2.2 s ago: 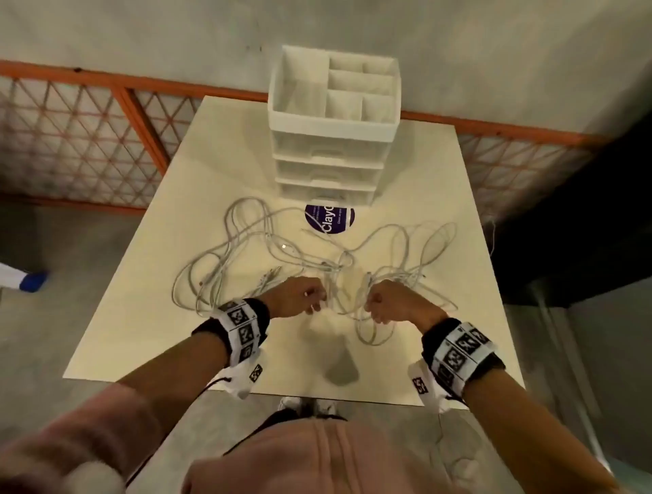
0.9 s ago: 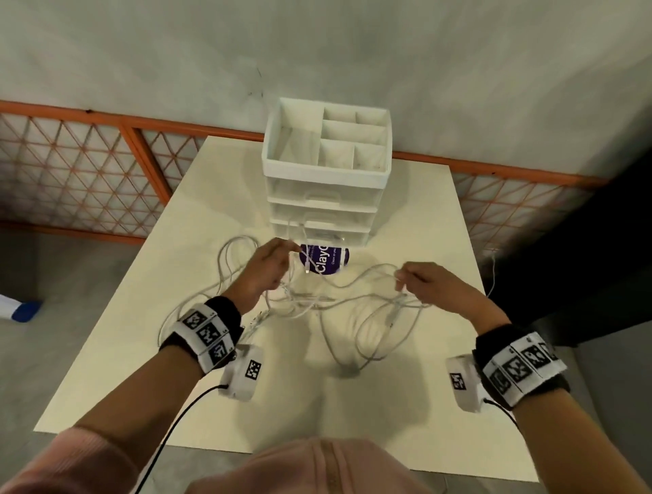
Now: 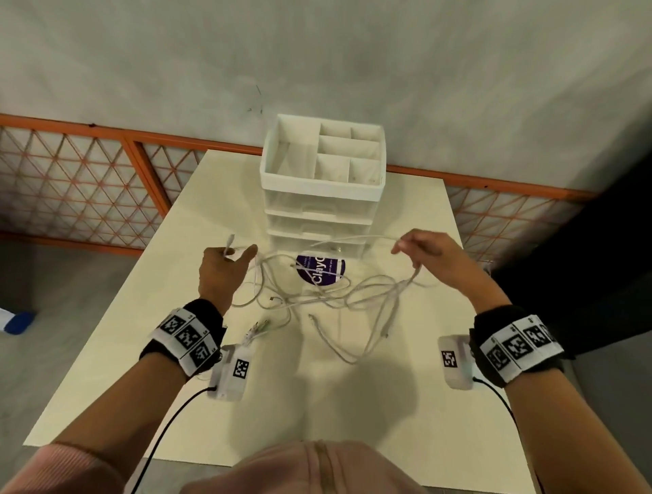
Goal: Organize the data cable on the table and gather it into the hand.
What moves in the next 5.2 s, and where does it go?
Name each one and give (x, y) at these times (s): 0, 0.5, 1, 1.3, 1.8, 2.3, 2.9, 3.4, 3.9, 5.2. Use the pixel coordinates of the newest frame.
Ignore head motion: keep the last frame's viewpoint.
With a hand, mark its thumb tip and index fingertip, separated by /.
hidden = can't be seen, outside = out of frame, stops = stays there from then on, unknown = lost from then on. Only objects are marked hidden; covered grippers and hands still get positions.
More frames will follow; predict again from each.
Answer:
bunch of white data cables: (326, 293) (324, 295) (318, 293) (312, 300) (293, 314) (283, 312) (313, 310) (307, 310) (306, 301) (322, 306)
left hand: (253, 246)/(234, 257) (323, 243)/(323, 259) (279, 242)/(278, 257) (274, 282)/(271, 293) (280, 352)/(269, 368) (268, 303)/(272, 321) (300, 257)/(314, 264) (312, 259)/(318, 266) (240, 208)/(244, 230) (331, 259)/(331, 269)
right hand: (397, 245)/(394, 255) (345, 243)/(347, 247) (375, 244)/(365, 257) (397, 222)/(391, 238) (369, 348)/(372, 346) (343, 287)/(332, 286) (320, 249)/(332, 227) (309, 235)/(313, 234) (336, 306)/(352, 319) (354, 244)/(353, 266)

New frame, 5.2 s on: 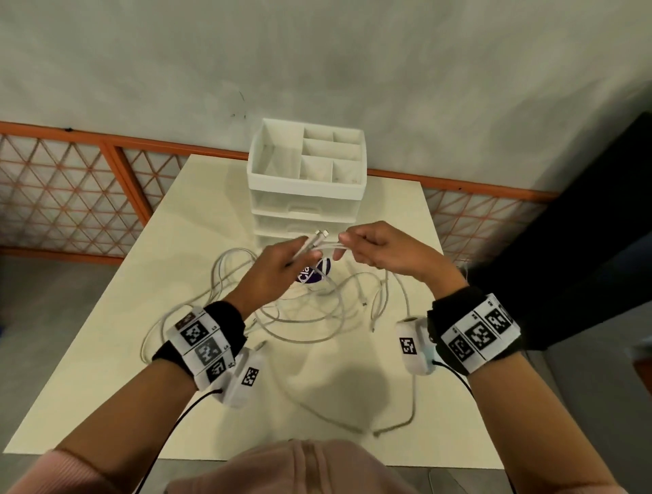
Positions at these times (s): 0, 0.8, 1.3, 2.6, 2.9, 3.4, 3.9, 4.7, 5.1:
bunch of white data cables: (311, 295) (281, 328) (286, 301) (290, 321) (291, 335) (282, 330) (290, 332) (300, 329) (300, 333)
left hand: (318, 251)/(319, 261) (281, 369)/(261, 376) (303, 311)/(290, 314) (250, 221)/(255, 246) (302, 258)/(303, 260) (244, 228)/(248, 239) (247, 264)/(240, 267) (257, 233)/(258, 250) (265, 274)/(258, 282)
right hand: (340, 235)/(339, 256) (395, 384)/(400, 393) (392, 301)/(394, 295) (349, 269)/(362, 280) (312, 218)/(327, 232) (333, 269)/(329, 280) (342, 145)/(339, 145) (351, 271)/(348, 281) (389, 182)/(378, 179)

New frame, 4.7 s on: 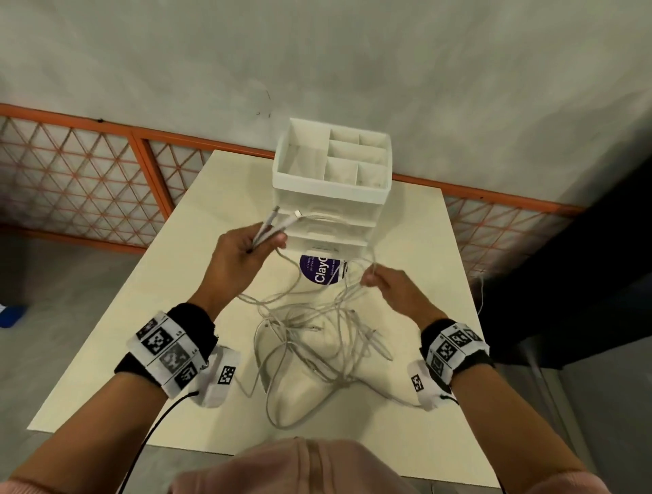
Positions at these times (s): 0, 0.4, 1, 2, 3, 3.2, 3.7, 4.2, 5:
bunch of white data cables: (318, 331) (320, 335) (322, 336) (317, 341) (347, 311) (346, 309) (333, 309) (337, 317) (305, 347)
left hand: (283, 233)/(283, 250) (286, 273)/(280, 281) (316, 265)/(301, 278) (300, 166)/(301, 193) (311, 219)/(304, 227) (261, 171)/(262, 189) (250, 227)/(204, 201) (335, 282)/(338, 282) (265, 424)/(249, 418)
right hand: (371, 276)/(366, 285) (419, 189)/(407, 185) (362, 302)/(352, 297) (292, 356)/(288, 315) (346, 252)/(357, 266) (374, 281)/(385, 292) (406, 230)/(407, 257) (361, 245)/(369, 269) (359, 405)/(374, 403)

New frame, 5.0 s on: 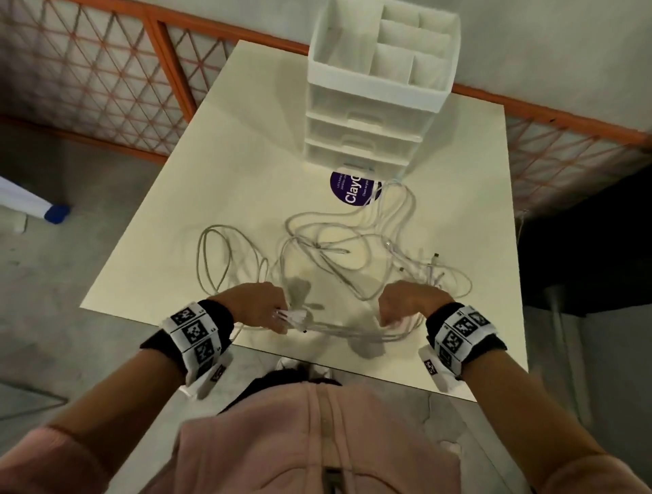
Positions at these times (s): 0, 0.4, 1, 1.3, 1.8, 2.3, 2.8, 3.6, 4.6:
bunch of white data cables: (331, 265) (304, 275) (331, 255) (335, 252) (362, 243) (361, 238) (355, 254) (306, 267) (315, 263)
left hand: (289, 329)/(274, 322) (288, 283)/(256, 290) (311, 164)/(320, 190) (288, 121)/(297, 141) (342, 151)/(334, 150) (263, 108)/(266, 124) (289, 203)/(280, 205) (272, 223)/(262, 240) (291, 187)/(295, 208)
right hand: (379, 323)/(394, 324) (297, 247)/(281, 236) (334, 179)/(337, 175) (351, 211)/(363, 234) (386, 160)/(386, 176) (418, 225)/(422, 243) (449, 209)/(450, 230) (320, 272)/(324, 259) (333, 267)/(331, 254)

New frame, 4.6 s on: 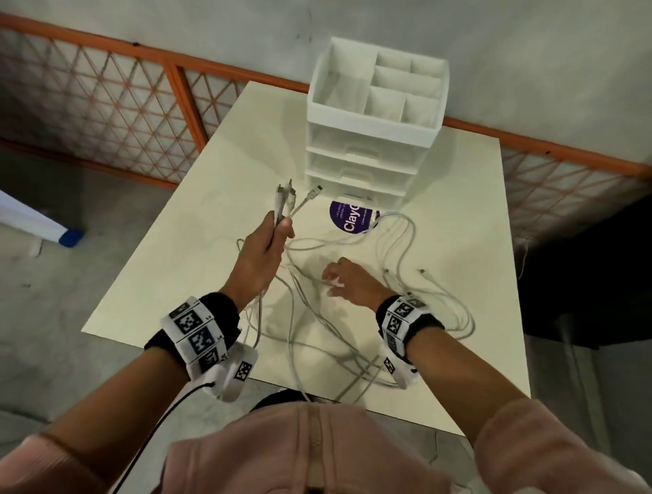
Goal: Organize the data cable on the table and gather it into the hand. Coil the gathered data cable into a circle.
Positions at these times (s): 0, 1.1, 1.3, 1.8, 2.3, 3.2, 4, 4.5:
bunch of white data cables: (311, 290) (331, 294) (335, 291) (339, 286) (345, 283) (347, 283) (346, 265) (397, 251)
left hand: (286, 218)/(290, 237) (343, 216)/(354, 216) (346, 217)/(359, 218) (360, 207)/(372, 227) (372, 209)/(376, 233) (382, 213)/(378, 224) (365, 156)/(366, 168) (374, 209)/(367, 191)
right hand: (330, 294)/(328, 282) (362, 192)/(360, 188) (385, 187)/(381, 184) (375, 191)/(375, 188) (385, 186)/(378, 171) (374, 175)/(378, 180) (339, 245)/(336, 243) (389, 208)/(402, 211)

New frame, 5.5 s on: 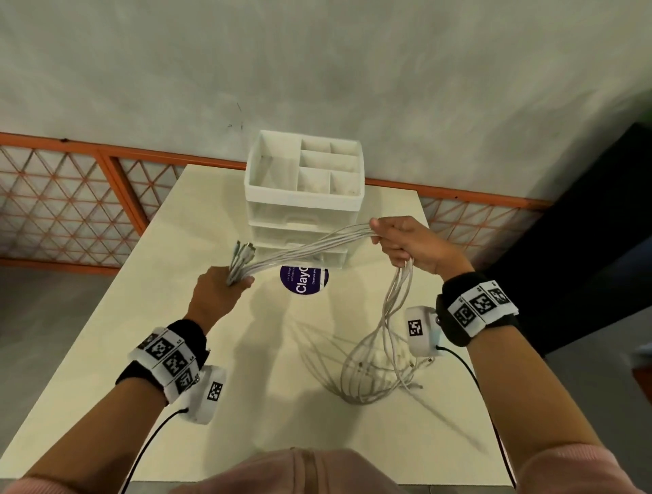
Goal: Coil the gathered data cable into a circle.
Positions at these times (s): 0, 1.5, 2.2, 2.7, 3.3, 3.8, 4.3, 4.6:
bunch of white data cables: (372, 270) (316, 235) (298, 289) (318, 287) (326, 279) (315, 286) (304, 254) (292, 272)
left hand: (251, 278)/(241, 289) (240, 219)/(241, 214) (294, 216)/(284, 246) (290, 258)/(277, 261) (288, 212)/(280, 246) (319, 247)/(328, 257) (271, 204)/(278, 221) (277, 205)/(288, 229)
right hand: (368, 223)/(374, 243) (390, 267)/(409, 272) (291, 300)/(279, 284) (305, 238)/(332, 264) (333, 234)/(333, 276) (320, 228)/(307, 250) (312, 254)/(317, 283) (297, 277)/(287, 296)

